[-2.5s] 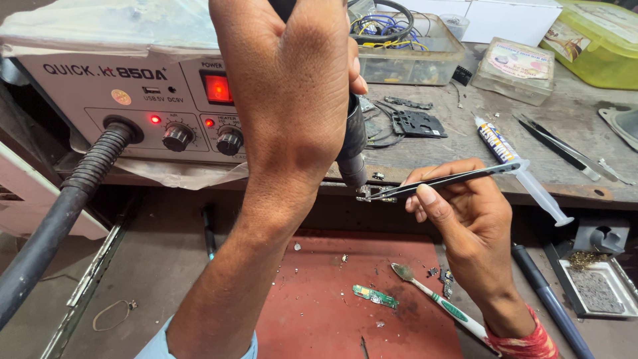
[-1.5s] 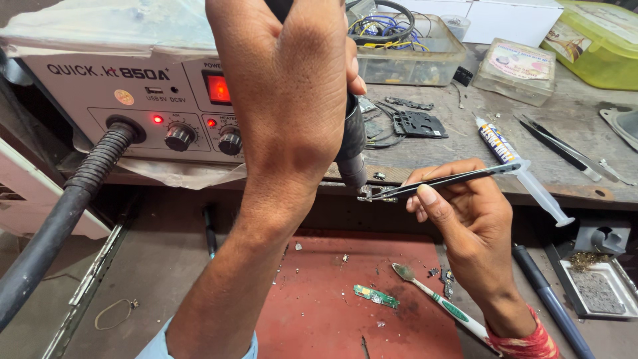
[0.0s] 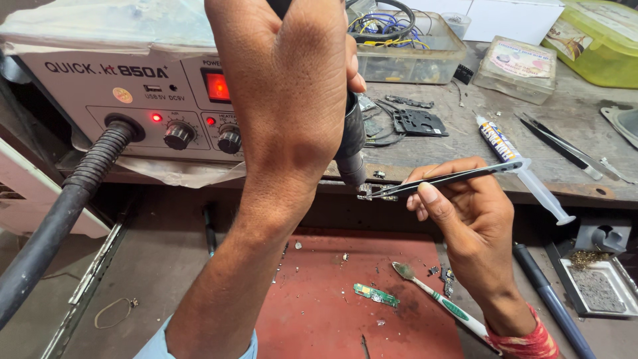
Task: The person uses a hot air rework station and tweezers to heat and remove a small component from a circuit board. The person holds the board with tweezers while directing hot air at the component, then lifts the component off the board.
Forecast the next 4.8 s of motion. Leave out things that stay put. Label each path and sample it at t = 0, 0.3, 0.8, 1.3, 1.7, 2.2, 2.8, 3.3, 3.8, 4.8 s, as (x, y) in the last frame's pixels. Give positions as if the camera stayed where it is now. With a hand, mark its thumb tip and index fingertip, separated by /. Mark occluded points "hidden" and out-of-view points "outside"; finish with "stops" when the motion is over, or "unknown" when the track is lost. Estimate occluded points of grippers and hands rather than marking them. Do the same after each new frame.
left hand: outside/(326, 36) outside/(326, 34) outside/(326, 29) outside/(324, 24) outside/(322, 36) outside/(326, 34) outside/(328, 38) outside/(325, 39) outside/(324, 40) outside/(311, 32)

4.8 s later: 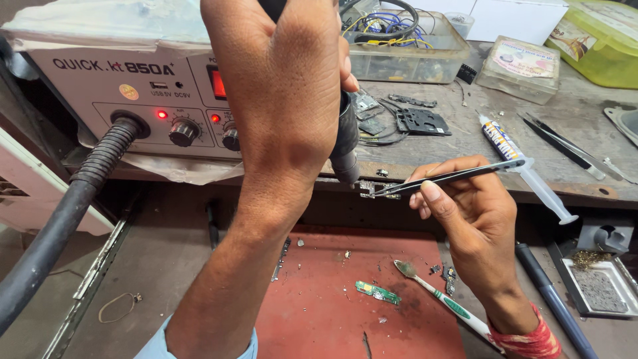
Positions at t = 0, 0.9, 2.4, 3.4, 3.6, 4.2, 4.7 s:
black hot air gun handpiece: (346, 120) (336, 123) (336, 115) (323, 84) (325, 78) (327, 78) (329, 69)
black tweezers: (450, 177) (449, 177) (452, 176) (474, 173) (469, 177) (460, 180) (458, 180)
left hand: outside/(315, 28) outside/(314, 41) outside/(315, 18) outside outside/(296, 2) outside outside
right hand: (430, 189)/(433, 178) (430, 189)/(433, 178) (431, 189)/(432, 176) (457, 181)/(460, 167) (451, 186)/(452, 171) (441, 191)/(444, 176) (439, 191)/(442, 177)

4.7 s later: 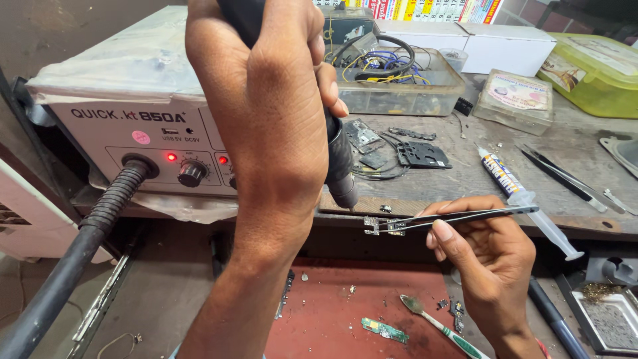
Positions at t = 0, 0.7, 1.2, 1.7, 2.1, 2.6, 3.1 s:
black hot air gun handpiece: (333, 130) (323, 121) (325, 124) (326, 128) (327, 128) (327, 129) (315, 122)
left hand: outside/(302, 44) outside/(278, 8) (296, 12)/(286, 12) outside/(285, 23) outside/(290, 27) outside/(296, 39) outside/(277, 23)

